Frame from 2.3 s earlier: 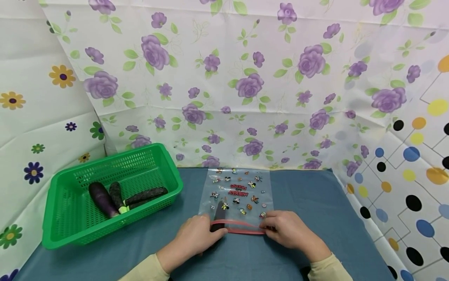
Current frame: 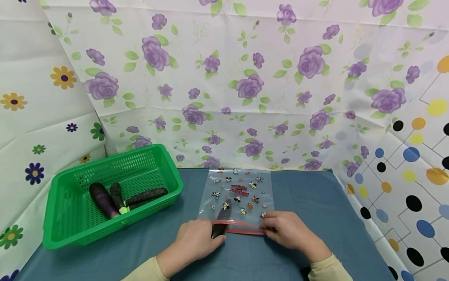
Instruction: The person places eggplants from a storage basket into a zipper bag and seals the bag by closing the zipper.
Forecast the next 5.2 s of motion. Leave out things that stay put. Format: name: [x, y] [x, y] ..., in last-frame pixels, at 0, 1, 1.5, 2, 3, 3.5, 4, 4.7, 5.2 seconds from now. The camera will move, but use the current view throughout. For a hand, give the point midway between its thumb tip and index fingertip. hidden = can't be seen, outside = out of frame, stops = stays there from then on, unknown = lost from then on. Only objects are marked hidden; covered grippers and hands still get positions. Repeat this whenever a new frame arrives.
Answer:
slender dark purple eggplant: [220, 222] [219, 212] [218, 209] [219, 208] [221, 209] [221, 208] [220, 206] stops
left hand: [215, 237] [215, 229] [215, 226] [214, 224] [215, 230] [215, 226] [215, 225] stops

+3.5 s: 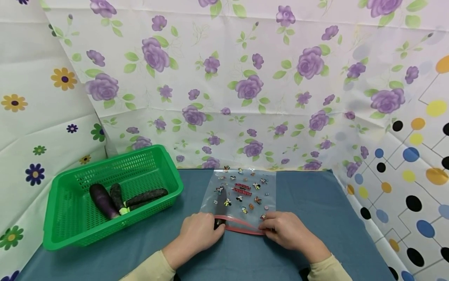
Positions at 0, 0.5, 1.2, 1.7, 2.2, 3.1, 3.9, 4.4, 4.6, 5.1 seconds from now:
left hand: [215, 227] [215, 225] [213, 223] [213, 223] [212, 221] [210, 217] [212, 220] [214, 219] [213, 217] [206, 206]

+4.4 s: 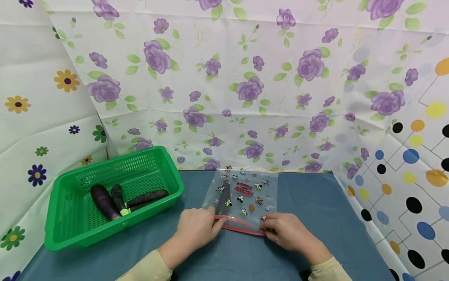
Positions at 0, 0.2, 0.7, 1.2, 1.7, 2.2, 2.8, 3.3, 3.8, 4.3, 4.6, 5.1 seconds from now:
left hand: [215, 219] [214, 217] [207, 207] [200, 192] [193, 182] [186, 177] [177, 169] [174, 165] [165, 161] [154, 155] [147, 154] [139, 154]

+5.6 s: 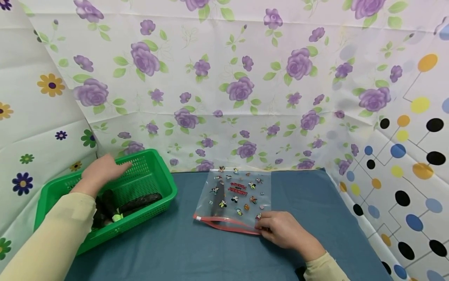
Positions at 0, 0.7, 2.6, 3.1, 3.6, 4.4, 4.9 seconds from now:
slender dark eggplant with green stem: [109, 204] [109, 204] hidden [112, 206] [113, 206] [113, 202] [115, 195]
left hand: [123, 163] [120, 179] unknown

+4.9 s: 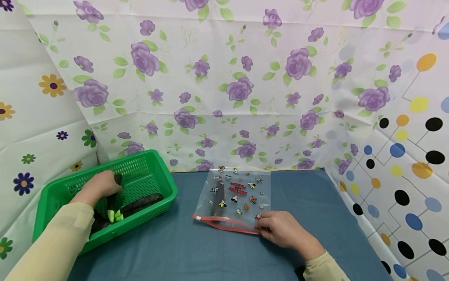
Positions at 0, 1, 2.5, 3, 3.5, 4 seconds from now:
slender dark eggplant with green stem: [115, 195] [118, 182] [137, 170] [143, 170] [149, 172] [157, 173]

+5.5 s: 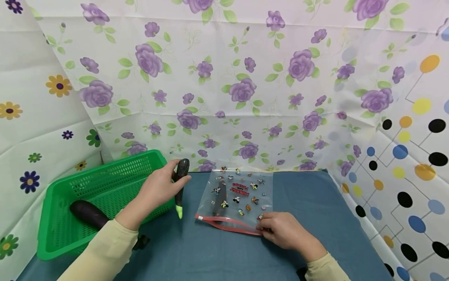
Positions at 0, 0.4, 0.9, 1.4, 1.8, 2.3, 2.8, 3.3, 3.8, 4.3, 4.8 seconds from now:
slender dark eggplant with green stem: [180, 186] [183, 190] [188, 196] [192, 203] [193, 205] [196, 210] [200, 216] [205, 223] [208, 225] [209, 231] [212, 237]
left hand: [184, 168] [187, 172] [192, 177] [196, 185] [198, 189] [201, 195] [207, 203] [213, 211] [218, 215] [222, 221] [225, 229]

